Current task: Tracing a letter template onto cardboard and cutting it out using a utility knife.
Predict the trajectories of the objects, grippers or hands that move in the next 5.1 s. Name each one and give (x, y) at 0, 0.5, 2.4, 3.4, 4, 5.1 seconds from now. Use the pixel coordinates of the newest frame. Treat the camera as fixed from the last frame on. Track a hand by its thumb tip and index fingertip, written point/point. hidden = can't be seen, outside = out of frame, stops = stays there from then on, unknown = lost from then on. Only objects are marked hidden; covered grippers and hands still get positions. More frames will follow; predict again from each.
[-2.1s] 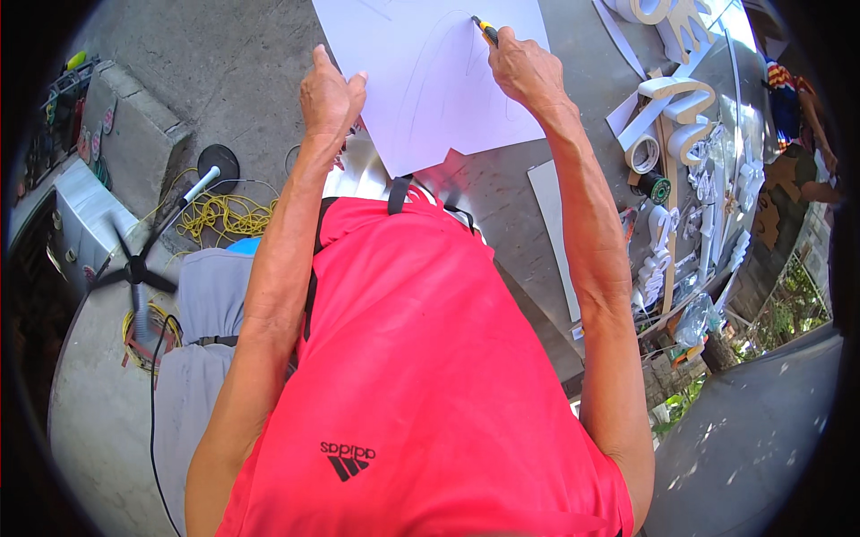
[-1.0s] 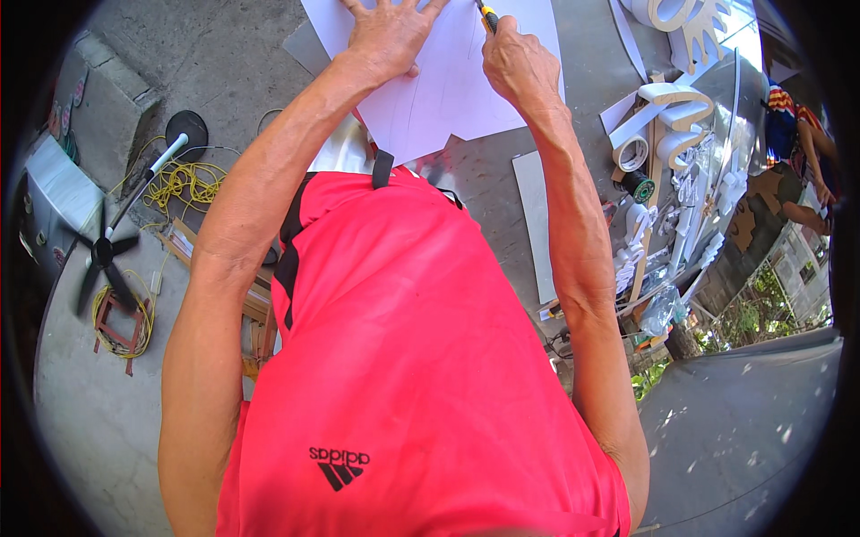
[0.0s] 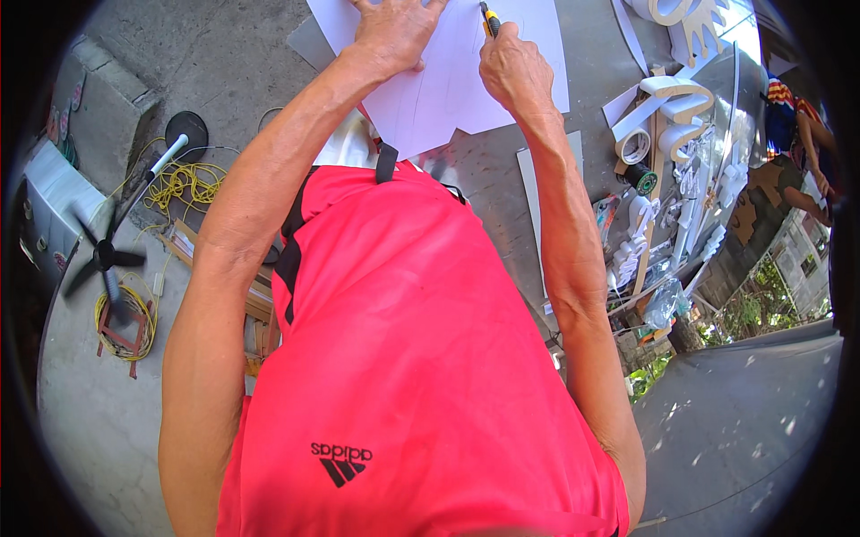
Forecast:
yellow and black utility knife: (492, 21) (491, 27) (488, 49) (485, 65) (482, 71) (478, 77)
right hand: (492, 43)/(504, 49) (489, 48)/(501, 55) (486, 72)/(497, 79) (481, 87)/(493, 94) (478, 90)/(491, 101) (471, 98)/(484, 107)

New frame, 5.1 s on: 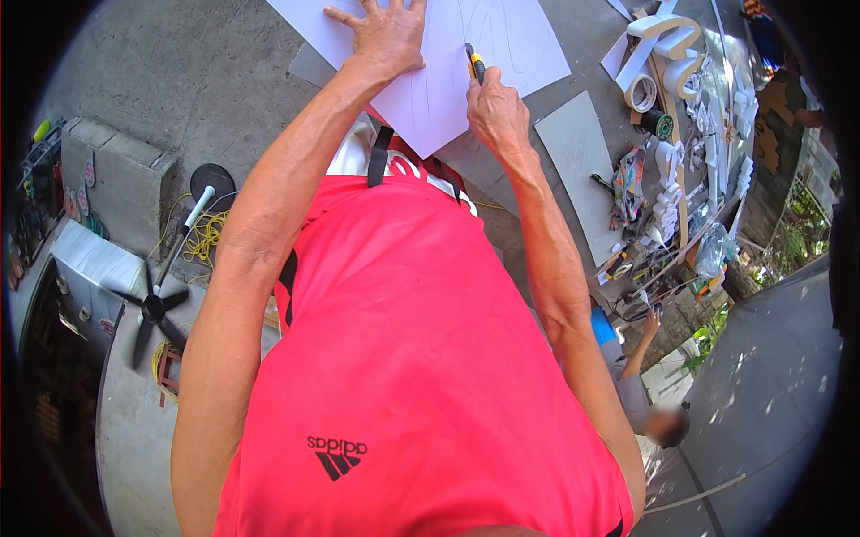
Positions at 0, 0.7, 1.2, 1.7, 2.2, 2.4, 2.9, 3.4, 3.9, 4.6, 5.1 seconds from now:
white cardboard sheet with traced letter: (433, 47) (421, 56) (421, 58) (421, 59) (421, 60) (421, 60) (423, 62) hidden hidden hidden hidden
yellow and black utility knife: (476, 63) (494, 40) (480, 42) (480, 43) (481, 43) (482, 41) (482, 38) (484, 42) (484, 47) (483, 52) (484, 58)
left hand: (417, 66)/outside (427, 88)/(417, 16) unknown
right hand: (475, 84)/(490, 90) (486, 50)/(491, 66) (473, 57)/(483, 69) (472, 56)/(482, 69) (474, 58)/(484, 69) (475, 53)/(488, 65) (476, 50)/(485, 65) (479, 54)/(495, 65) (480, 65)/(493, 74) (482, 71)/(494, 79) (483, 76)/(498, 84)

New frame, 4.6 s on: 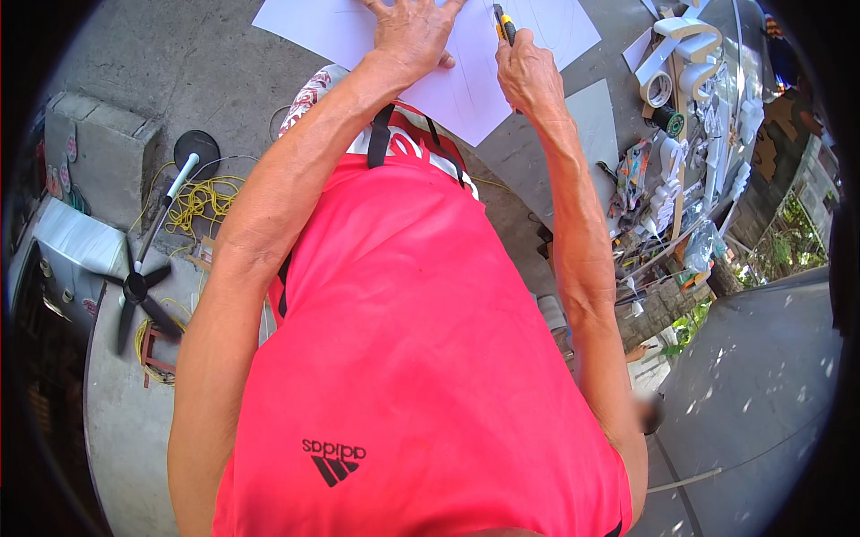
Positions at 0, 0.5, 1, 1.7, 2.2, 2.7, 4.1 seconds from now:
white cardboard sheet with traced letter: hidden hidden hidden hidden (440, 24) (420, 12) (430, 0)
yellow and black utility knife: (505, 26) (506, 31) (505, 37) (503, 45) (514, 53) (572, 14) (557, 67)
right hand: (503, 44)/(513, 54) (503, 50)/(517, 60) (504, 56)/(517, 65) (505, 66)/(516, 73) (508, 71)/(519, 81) (565, 20)/(575, 19) (560, 56)/(550, 76)

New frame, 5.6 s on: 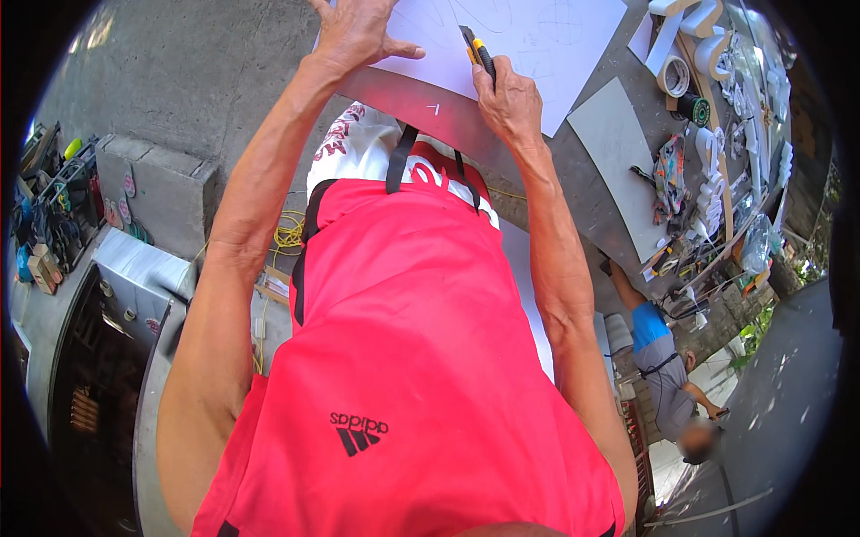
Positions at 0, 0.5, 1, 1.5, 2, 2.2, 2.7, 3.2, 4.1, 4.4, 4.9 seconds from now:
white cardboard sheet with traced letter: (490, 30) (490, 33) (489, 36) (487, 34) (488, 34) (488, 34) (456, 27) (456, 36) (456, 37) (456, 34) (432, 30)
right hand: (476, 68)/(492, 78) (476, 66)/(492, 75) (479, 71)/(490, 69) (478, 74)/(490, 72) (475, 80)/(486, 78) (472, 79)/(486, 79) (484, 73)/(496, 76) (490, 72)/(505, 76) (483, 85)/(496, 86) (481, 86)/(495, 89) (505, 65)/(518, 65)

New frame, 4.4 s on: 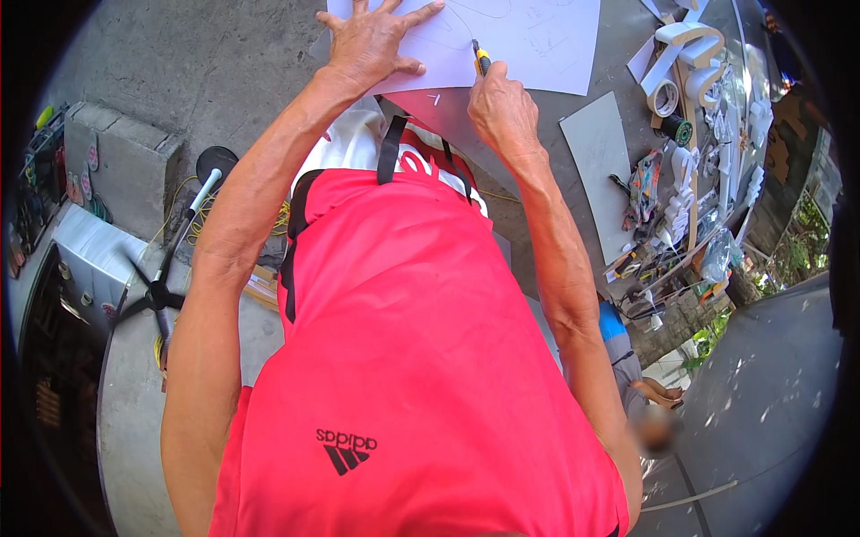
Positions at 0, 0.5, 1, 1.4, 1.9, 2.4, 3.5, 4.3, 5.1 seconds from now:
white cardboard sheet with traced letter: (465, 27) (441, 19) (409, 60) (410, 69) (412, 70) (413, 67) hidden (423, 67) (428, 71)
yellow and black utility knife: (481, 59) (496, 47) (503, 34) (499, 33) (498, 34) (495, 38) (497, 49) (514, 30) (510, 41)
left hand: (411, 75)/(438, 9) (415, 78)/(422, 21) (433, 90)/(451, 17) (426, 86)/(447, 12) stops
right hand: (481, 82)/(493, 86) (508, 65)/(520, 66) (517, 46)/(527, 45) (513, 46)/(525, 46) (524, 49)/(531, 52) (519, 58)/(525, 57) (507, 75)/(514, 75) (529, 47)/(532, 47) (521, 65)/(528, 67)

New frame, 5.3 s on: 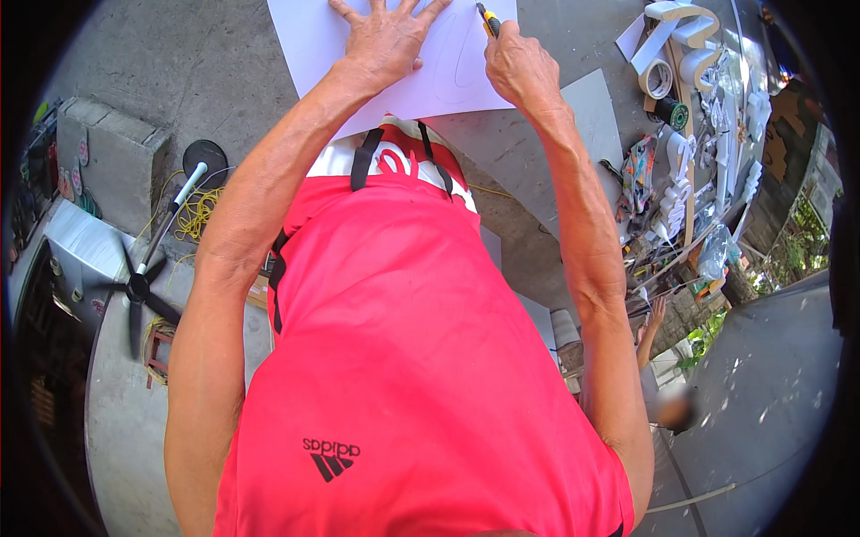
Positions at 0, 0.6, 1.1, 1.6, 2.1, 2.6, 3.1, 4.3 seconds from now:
yellow and black utility knife: (490, 20) (508, 10) (501, 9) (498, 10) (498, 18) (497, 25) (497, 36) (498, 62)
left hand: (411, 67)/outside (452, 64)/outside (442, 63)/outside (439, 34)/outside (440, 36)/outside (439, 35)/outside (441, 32)/outside (445, 26)/outside
right hand: (497, 43)/(506, 46) (519, 18)/(529, 21) (505, 26)/(516, 29) (501, 29)/(514, 34) (500, 39)/(510, 43) (500, 47)/(510, 52) (497, 57)/(510, 62) (500, 84)/(513, 90)

